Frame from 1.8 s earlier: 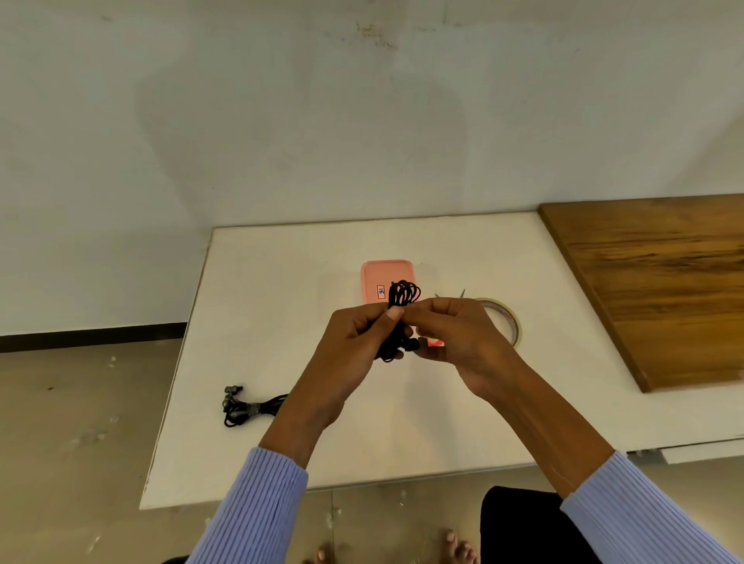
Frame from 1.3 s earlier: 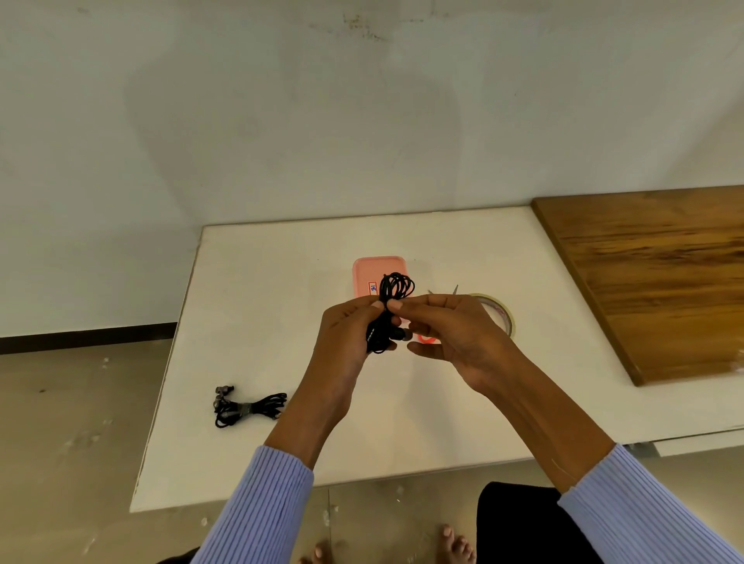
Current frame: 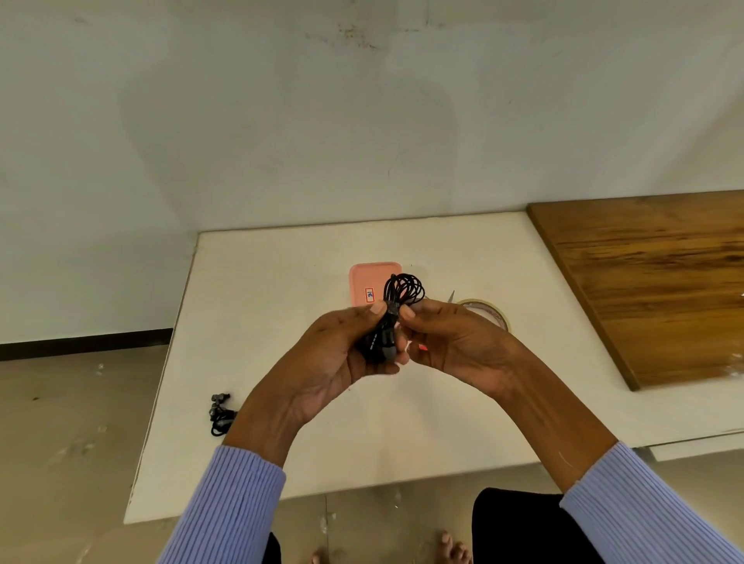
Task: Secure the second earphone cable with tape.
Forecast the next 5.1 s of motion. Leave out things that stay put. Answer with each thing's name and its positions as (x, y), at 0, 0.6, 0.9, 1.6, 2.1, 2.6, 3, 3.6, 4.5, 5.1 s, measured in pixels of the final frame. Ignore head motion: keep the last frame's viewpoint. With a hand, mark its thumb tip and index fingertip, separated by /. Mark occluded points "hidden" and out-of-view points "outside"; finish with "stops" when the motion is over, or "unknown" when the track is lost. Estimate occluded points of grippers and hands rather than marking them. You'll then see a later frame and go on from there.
black coiled earphone cable: (391, 315) (389, 307) (392, 314) (375, 320) (356, 310) (354, 308) (358, 312) (368, 312) (373, 312) (379, 325)
left hand: (386, 303)/(408, 324) (382, 295)/(397, 324) (387, 303)/(414, 345) (383, 313)/(380, 320) (360, 303)/(359, 315) (354, 302)/(352, 314) (358, 305)/(355, 320) (367, 305)/(374, 316) (370, 305)/(390, 330) (388, 327)/(384, 327)
right hand: (401, 314)/(395, 317) (393, 302)/(372, 307) (397, 314)/(380, 316) (385, 314)/(379, 315) (399, 315)/(386, 311) (402, 307)/(393, 321) (414, 298)/(394, 307) (380, 313)/(370, 307) (384, 312)/(376, 317) (383, 321)/(381, 320)

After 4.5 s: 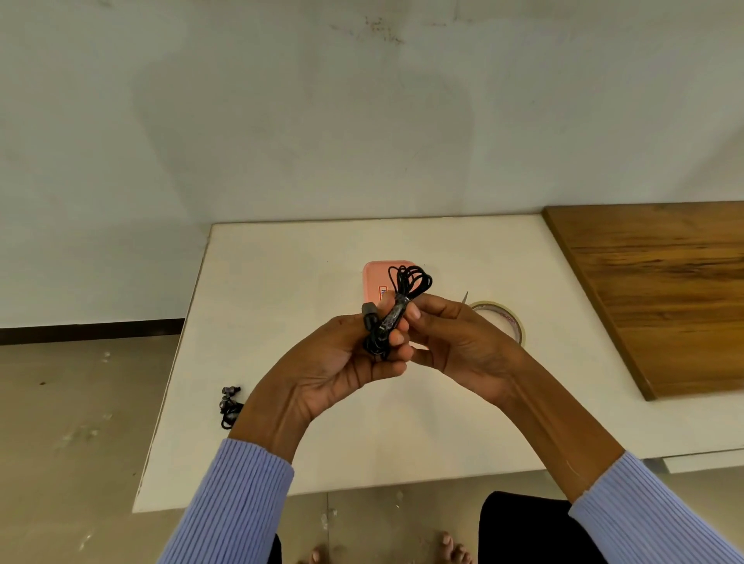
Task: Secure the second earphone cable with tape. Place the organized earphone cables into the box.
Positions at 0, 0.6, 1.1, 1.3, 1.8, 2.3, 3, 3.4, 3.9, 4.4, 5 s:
black coiled earphone cable: (394, 310) (395, 323) (394, 313) (394, 316) (392, 310) (395, 320) (397, 316) (405, 310) (338, 343) (276, 357) (276, 357)
pink plastic lid: (388, 292) (388, 292) (388, 292) (388, 292) (388, 292) (388, 292) (388, 292) (388, 292) (388, 292) (388, 292) (378, 345)
left hand: (391, 303)/(410, 329) (406, 326)/(401, 326) (395, 301)/(408, 320) (394, 306)/(404, 325) (394, 298)/(408, 326) (396, 318)/(397, 329) (391, 305)/(400, 321) (395, 304)/(413, 323) (283, 293)/(293, 297) (272, 302)/(283, 307) (346, 331)/(357, 351)
right hand: (404, 311)/(396, 316) (399, 320)/(398, 319) (406, 314)/(395, 310) (399, 316)/(394, 311) (403, 309)/(387, 308) (399, 314)/(396, 313) (403, 314)/(398, 312) (413, 308)/(401, 306) (326, 333)/(349, 336) (341, 316)/(339, 316) (350, 402)/(369, 358)

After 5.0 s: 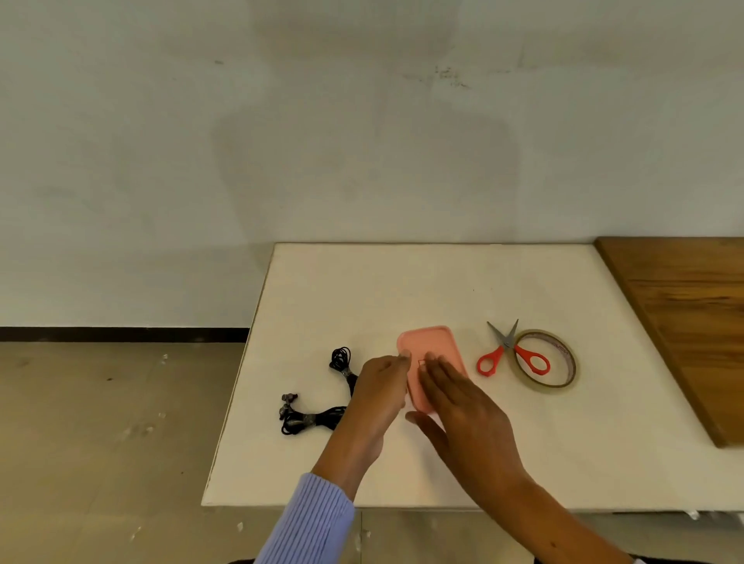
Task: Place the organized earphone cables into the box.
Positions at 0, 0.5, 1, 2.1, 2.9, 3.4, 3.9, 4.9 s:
black coiled earphone cable: (346, 370) (346, 370) (346, 370) (346, 370) (420, 368) (432, 399) stops
black coiled earphone cable: (310, 419) (310, 419) (310, 419) (310, 419) (310, 419) (306, 421) (420, 355) (429, 410)
pink plastic lid: (432, 366) (433, 367) (460, 312) (432, 325) stops
clear plastic box: (431, 379) (431, 379) (440, 384) (413, 397) (431, 403) stops
left hand: (403, 350)/(414, 370) (390, 343)/(413, 367) (403, 374)/(421, 342) (317, 349)/(317, 372) (285, 347)/(290, 368) (291, 348)/(297, 368) (306, 342)/(312, 359) (368, 344)/(370, 364)
right hand: (404, 419)/(422, 379) (420, 391)/(415, 383) (498, 300)/(482, 302) (401, 356)/(393, 345) (418, 369)/(413, 363) (325, 421)/(325, 402) (432, 365)/(422, 348) (419, 349)/(436, 318)

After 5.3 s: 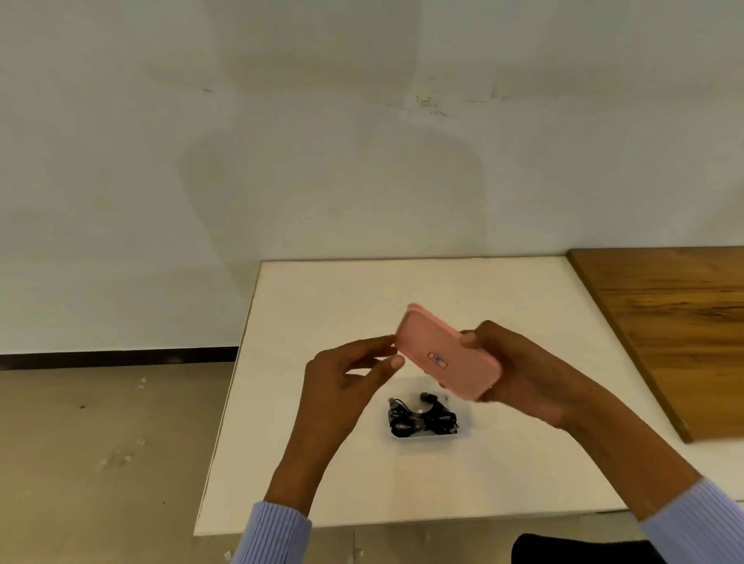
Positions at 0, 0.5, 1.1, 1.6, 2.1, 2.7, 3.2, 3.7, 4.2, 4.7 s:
pink plastic lid: (448, 352) (428, 393) (429, 409) (430, 409) (429, 406) (426, 406) (423, 406) (400, 362) (395, 351) (392, 350)
clear plastic box: (424, 415) (424, 415) (432, 429) (432, 428) (433, 426) (431, 424) (428, 424) hidden hidden hidden
red-handled scissors: (493, 358) (493, 358) (493, 358) (493, 358) (493, 358) (493, 358) (493, 358) (493, 358) (490, 356) (443, 358)
left hand: (401, 360)/(398, 336) (396, 403)/(383, 404) (400, 421)/(382, 417) (399, 418)/(384, 418) (386, 378)/(377, 385) (386, 384)/(382, 383) (399, 415)/(372, 365) (415, 388)/(420, 349) (416, 369)/(416, 337) (413, 371)/(415, 338)
right hand: (465, 347)/(436, 352) (463, 387)/(460, 365) (461, 403)/(464, 387) (460, 417)/(470, 408) (460, 370)/(460, 378) (455, 372)/(455, 379) (456, 415)/(468, 405) (474, 367)/(468, 356) (472, 373)/(484, 354) (429, 368)/(441, 357)

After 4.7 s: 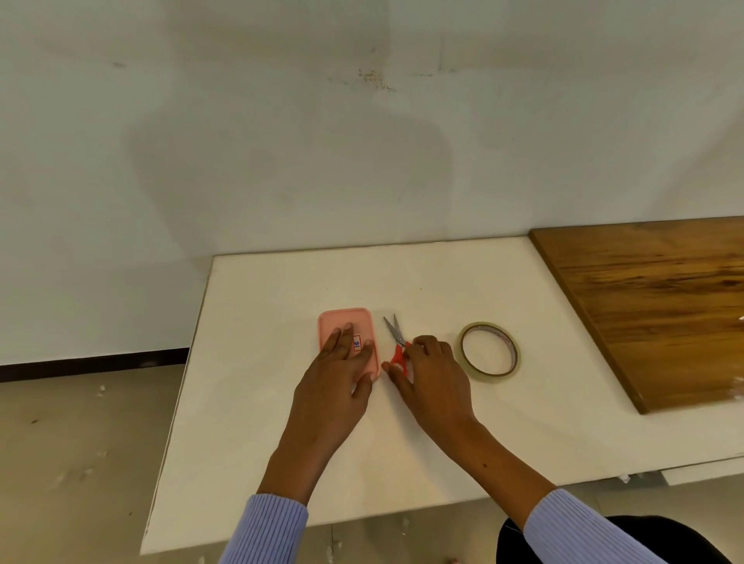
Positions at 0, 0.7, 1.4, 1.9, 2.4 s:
roll of tape: (487, 351) (487, 351) (487, 349) (464, 338) (461, 334)
right hand: (389, 358)/(403, 345) (384, 371)/(412, 344) (475, 368)/(467, 348) (479, 374)/(454, 359) (467, 362)/(454, 356)

